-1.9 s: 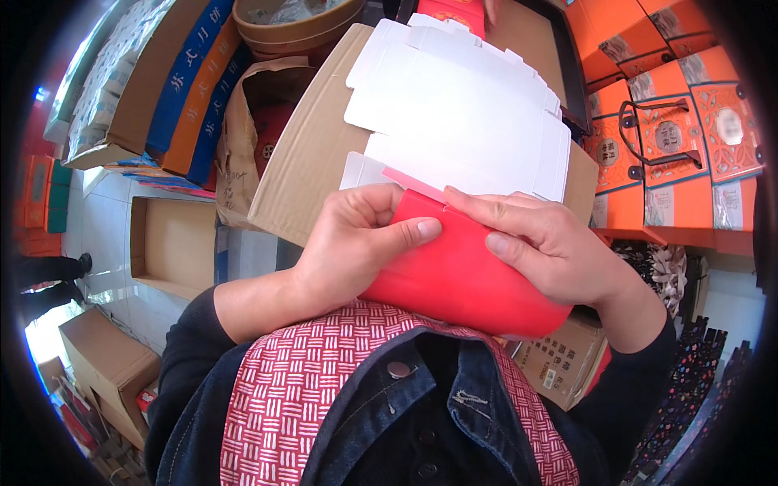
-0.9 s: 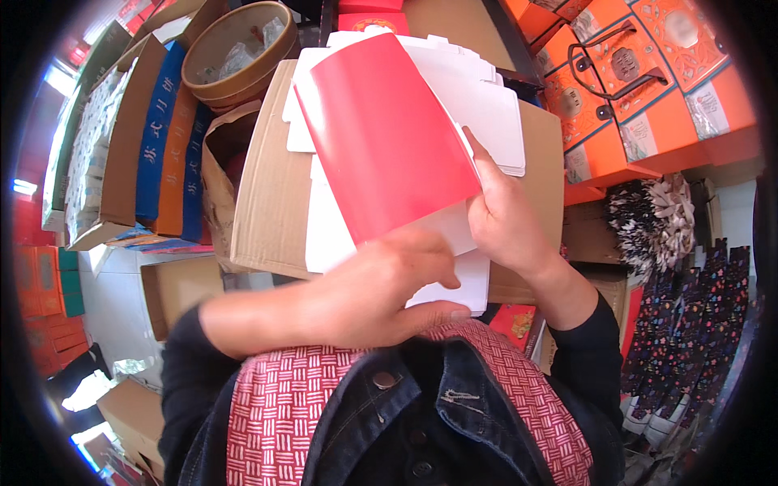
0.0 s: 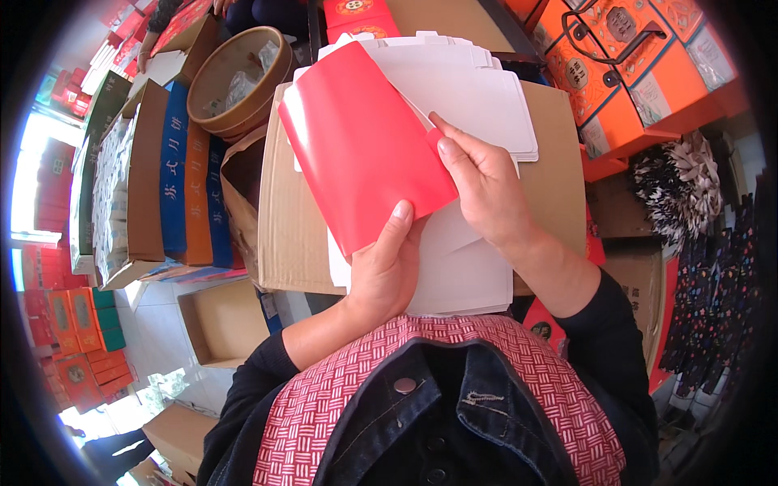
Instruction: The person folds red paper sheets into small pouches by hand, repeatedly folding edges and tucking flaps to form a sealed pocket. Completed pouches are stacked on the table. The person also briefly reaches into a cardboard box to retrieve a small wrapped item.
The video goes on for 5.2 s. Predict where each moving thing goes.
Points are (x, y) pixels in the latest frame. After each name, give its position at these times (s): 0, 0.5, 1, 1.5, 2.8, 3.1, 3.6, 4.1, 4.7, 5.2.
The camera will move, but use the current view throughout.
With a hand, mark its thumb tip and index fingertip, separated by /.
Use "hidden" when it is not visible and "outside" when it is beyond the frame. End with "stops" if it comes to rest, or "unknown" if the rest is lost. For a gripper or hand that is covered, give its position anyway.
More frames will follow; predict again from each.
red folded paper pouch: (367, 148) (357, 148) (353, 148) (347, 159) (410, 218) (403, 223) (394, 222) (393, 225) (402, 226) (417, 216)
left hand: (397, 203)/(394, 172) (401, 198)/(394, 169) (400, 199)/(391, 168) (408, 199)/(393, 167) (381, 142)/(347, 74) (363, 120)/(375, 100) (368, 123)/(361, 84) (373, 127)/(356, 66) (380, 128)/(376, 78) (376, 125)/(380, 100)
right hand: (442, 140)/(432, 123) (440, 154)/(432, 117) (438, 175)/(430, 134) (438, 183)/(422, 146) (485, 121)/(480, 76) (489, 97)/(465, 77) (420, 76)/(426, 88) (389, 97)/(368, 92) (397, 96)/(382, 94) (467, 79)/(445, 93)

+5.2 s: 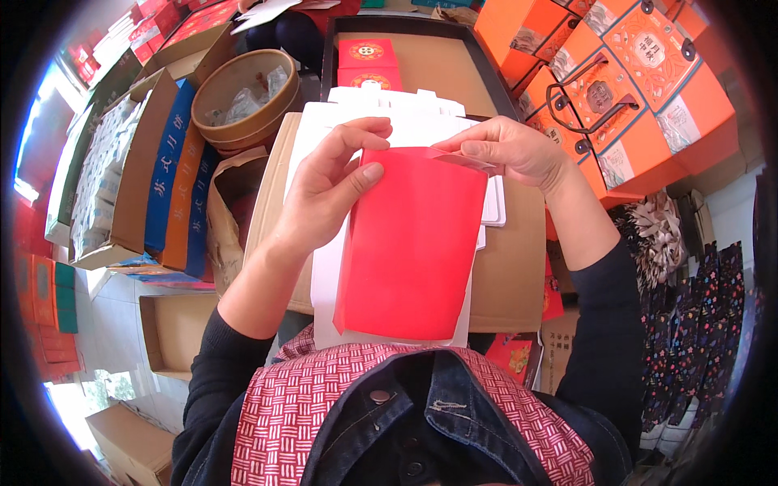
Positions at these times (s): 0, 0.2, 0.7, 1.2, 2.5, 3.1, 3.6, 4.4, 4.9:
red folded paper pouch: (411, 243) (410, 243) (405, 238) (400, 243) (389, 226) (391, 235) (391, 235) (391, 235) (423, 239)
small white and blue wrapped packet: hidden hidden hidden hidden hidden (85, 231) (458, 217) hidden hidden
left hand: (381, 167)/(388, 147) (376, 167)/(382, 144) (361, 158)/(366, 144) (363, 158)/(365, 145) (312, 243)/(290, 215) (94, 216)/(93, 221) (385, 269)/(381, 175) (364, 300)/(352, 207) (392, 251)/(348, 162)
right hand: (459, 141)/(437, 149) (450, 148)/(428, 150) (471, 141)/(445, 139) (460, 161)/(452, 158) (471, 178)/(474, 157) (552, 183)/(544, 172) (480, 232)/(464, 178) (501, 250)/(489, 273) (473, 233)/(486, 176)

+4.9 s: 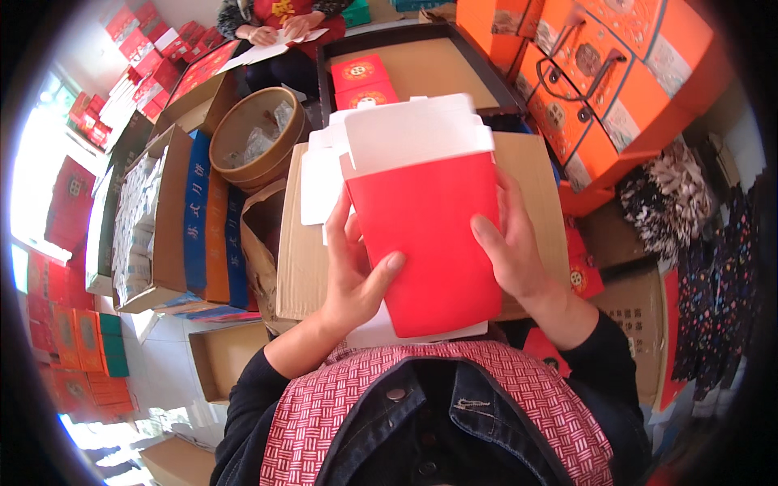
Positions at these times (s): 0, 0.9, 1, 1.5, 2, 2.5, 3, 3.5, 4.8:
red folded paper pouch: (428, 237) (409, 241) (415, 240) (413, 233) (414, 232) (418, 233) (418, 236) (421, 236) (408, 241)
left hand: (402, 253)/(346, 181) (363, 185)/(373, 169) (370, 185)/(376, 169) (371, 182)/(349, 153) (374, 183)/(354, 147) (374, 183)/(356, 145) (372, 185)/(355, 142) (370, 186)/(373, 165) (374, 166)/(376, 165)
right hand: (471, 223)/(481, 166) (478, 127)/(468, 144) (433, 140)/(443, 157) (395, 168)/(375, 153) (385, 156)/(379, 161) (381, 159)/(371, 155) (391, 159)/(376, 157) (463, 132)/(446, 137) (472, 180)/(460, 148)

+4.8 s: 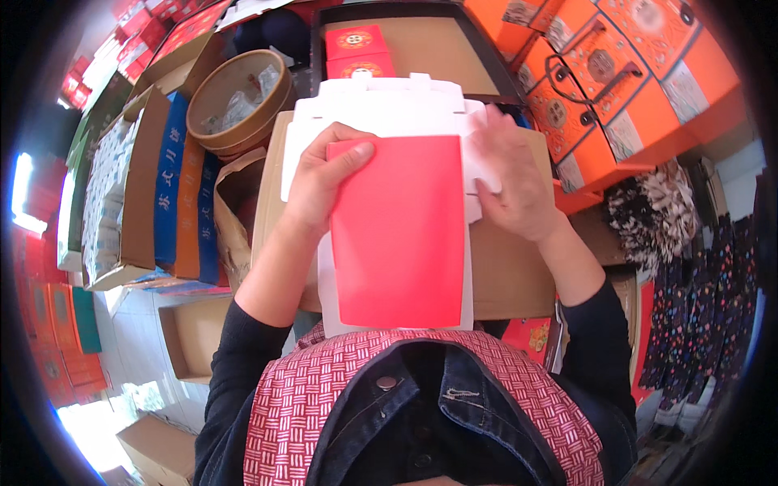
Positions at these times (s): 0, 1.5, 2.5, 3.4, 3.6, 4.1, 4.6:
red folded paper pouch: (399, 119) (399, 119) (339, 263) (405, 273) (387, 275) (338, 274) (312, 295)
left hand: (369, 146)/(369, 144) (224, 221)/(228, 214) (326, 335)/(334, 270) (367, 257)/(354, 219) (373, 264)/(352, 209) (374, 296)/(351, 248) (376, 302)/(347, 260)
right hand: (476, 173)/(469, 138) (554, 228)/(550, 226) (453, 322)/(445, 284) (412, 150)/(426, 170) (403, 165)/(421, 198) (381, 238)/(370, 228) (372, 245)/(347, 233)

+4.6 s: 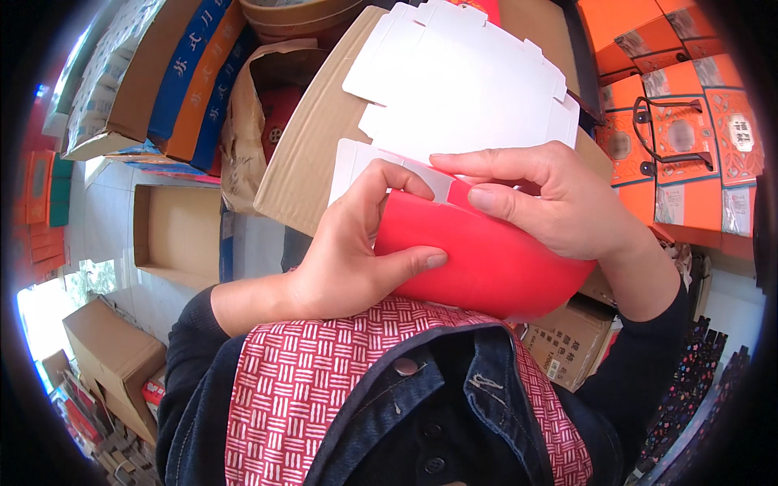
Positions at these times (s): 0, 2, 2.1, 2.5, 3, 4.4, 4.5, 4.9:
red folded paper pouch: (480, 253) (466, 239) (465, 239) (455, 143) (448, 118) (427, 122) stops
left hand: (444, 256)/(427, 197) (424, 175)/(431, 177) (422, 167)/(429, 170) (504, 20)/(481, 3) (476, 203)/(481, 194) (454, 191)/(463, 160) stops
right hand: (474, 193)/(441, 165) (506, 227)/(460, 176) (512, 234)/(466, 171) (547, 201)/(534, 147) (515, 182)/(515, 143) (516, 168)/(505, 149) (511, 166)/(503, 147) (507, 166)/(497, 146)

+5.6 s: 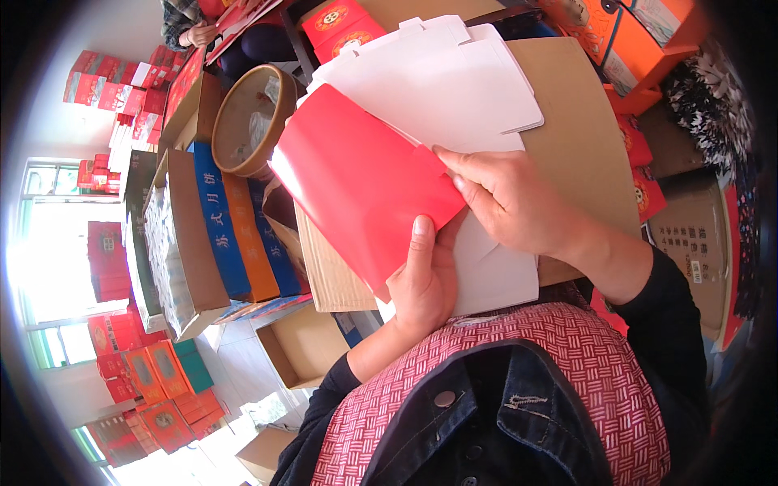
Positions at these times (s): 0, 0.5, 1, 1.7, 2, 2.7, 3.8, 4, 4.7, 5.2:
red folded paper pouch: (365, 188) (369, 181) (366, 181) (398, 162) (437, 151) (451, 202) (457, 203) stops
left hand: (417, 217)/(409, 181) (429, 215)/(417, 183) (434, 217)/(420, 182) (470, 232)/(468, 195) (430, 308)/(434, 246) (352, 128)/(363, 105) (386, 131)/(335, 92) (392, 133)/(346, 90) (394, 132)/(365, 93) (392, 131)/(364, 109)
right hand: (460, 178)/(439, 147) (469, 185)/(445, 158) (465, 199)/(440, 168) (431, 193)/(428, 152) (474, 183)/(469, 142) (479, 88)/(451, 67) (399, 91)/(385, 92) (406, 94)/(388, 93) (393, 97)/(392, 97) (408, 16)/(407, 30)

